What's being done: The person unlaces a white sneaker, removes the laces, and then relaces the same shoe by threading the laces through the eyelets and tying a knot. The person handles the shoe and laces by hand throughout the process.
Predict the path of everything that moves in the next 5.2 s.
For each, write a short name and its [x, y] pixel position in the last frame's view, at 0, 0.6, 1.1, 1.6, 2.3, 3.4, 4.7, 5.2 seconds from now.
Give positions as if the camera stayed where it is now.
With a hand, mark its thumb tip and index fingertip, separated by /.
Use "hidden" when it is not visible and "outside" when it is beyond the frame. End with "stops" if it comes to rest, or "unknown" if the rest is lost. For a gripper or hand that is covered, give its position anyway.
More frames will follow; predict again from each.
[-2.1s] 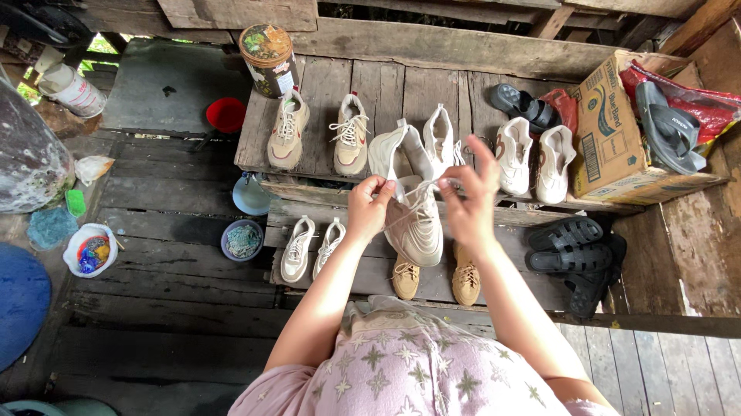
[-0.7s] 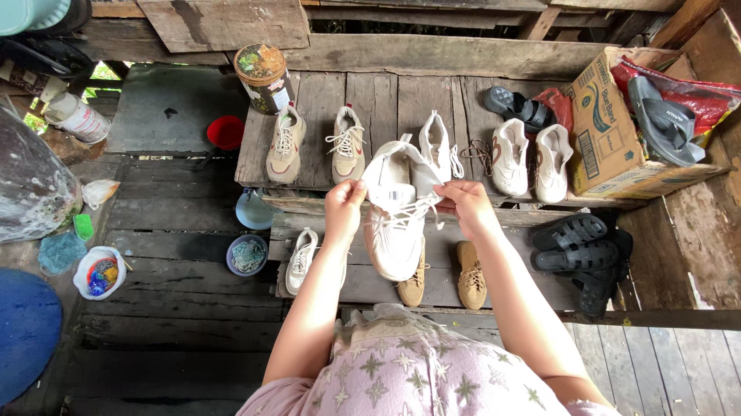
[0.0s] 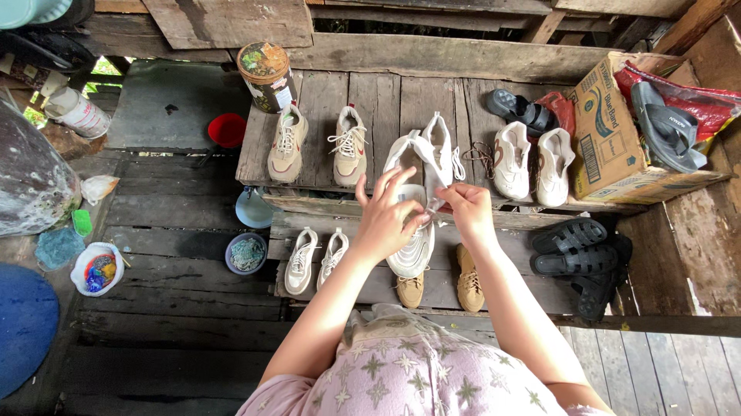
white sneaker: [415, 199] [416, 203] [419, 203] [420, 205] [420, 202] [429, 206] [410, 208] [407, 198]
left hand: [428, 220]/[417, 217] [402, 192]/[406, 200] [420, 209]/[413, 212] [401, 198]/[404, 211] [416, 214]/[420, 209] [403, 200]/[392, 187] [408, 195]/[395, 201] [399, 190]/[388, 198]
right hand: [442, 190]/[436, 195] [449, 187]/[442, 188] [451, 190]/[445, 192] [457, 189]/[450, 192] [451, 191]/[445, 191] [462, 191]/[456, 195] [413, 219]/[416, 213] [420, 212]/[418, 202]

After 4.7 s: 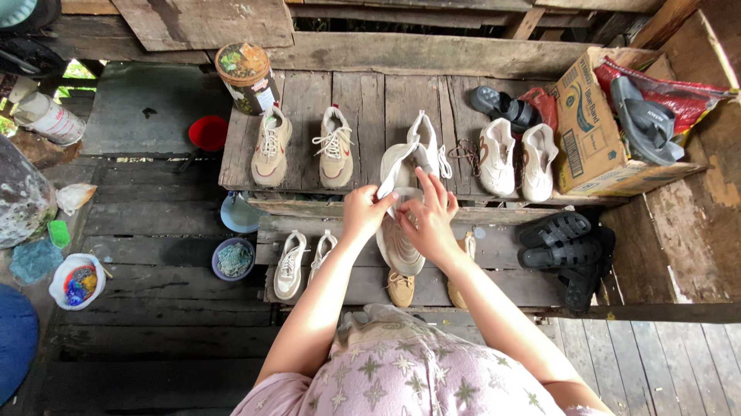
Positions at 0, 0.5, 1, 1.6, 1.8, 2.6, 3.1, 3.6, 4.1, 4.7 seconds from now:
white sneaker: [398, 208] [394, 198] [395, 202] [391, 200] [394, 201] [386, 204] [394, 204] [408, 195] stops
white shoelace: [402, 225] [401, 215] [411, 206] [399, 218] [411, 208] [469, 184] [400, 227] [414, 218] [403, 204] [412, 211]
left hand: [396, 195]/[383, 202] [387, 191]/[376, 199] [384, 192]/[373, 199] [385, 190]/[376, 197] [385, 191]/[377, 197] [374, 193]/[365, 198] [383, 195]/[373, 200] [407, 214]/[399, 205] [387, 199]/[387, 204] [405, 200]/[401, 202]
right hand: [401, 219]/[404, 213] [408, 212]/[405, 202] [428, 183]/[431, 180] [393, 211]/[396, 207] [419, 187]/[421, 186] [545, 146]/[544, 151] [418, 189]/[426, 196] [430, 185]/[426, 190] [441, 181]/[433, 188] [436, 184]/[429, 188]

